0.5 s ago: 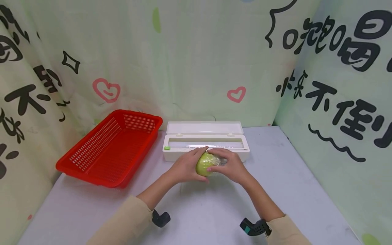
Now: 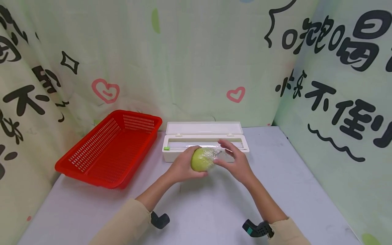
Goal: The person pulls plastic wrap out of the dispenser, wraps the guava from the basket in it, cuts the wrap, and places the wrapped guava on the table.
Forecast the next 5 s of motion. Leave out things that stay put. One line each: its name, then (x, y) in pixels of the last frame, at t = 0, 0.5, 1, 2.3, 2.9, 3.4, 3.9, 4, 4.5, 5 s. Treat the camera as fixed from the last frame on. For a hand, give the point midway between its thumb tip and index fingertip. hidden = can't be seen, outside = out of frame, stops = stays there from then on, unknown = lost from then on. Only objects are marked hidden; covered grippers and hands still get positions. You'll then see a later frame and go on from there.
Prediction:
green guava in plastic wrap: (202, 159) (199, 156) (203, 158) (211, 173) stops
right hand: (221, 150) (223, 152) (214, 157) (214, 162) (219, 155) (217, 159) (219, 160) stops

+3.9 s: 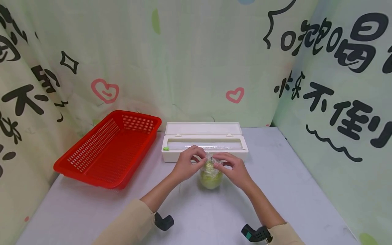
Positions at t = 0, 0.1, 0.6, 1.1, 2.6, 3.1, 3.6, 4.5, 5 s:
left hand: (211, 157) (212, 157) (216, 160) (215, 157) (214, 162) (215, 164) (215, 164) (222, 165) (211, 157)

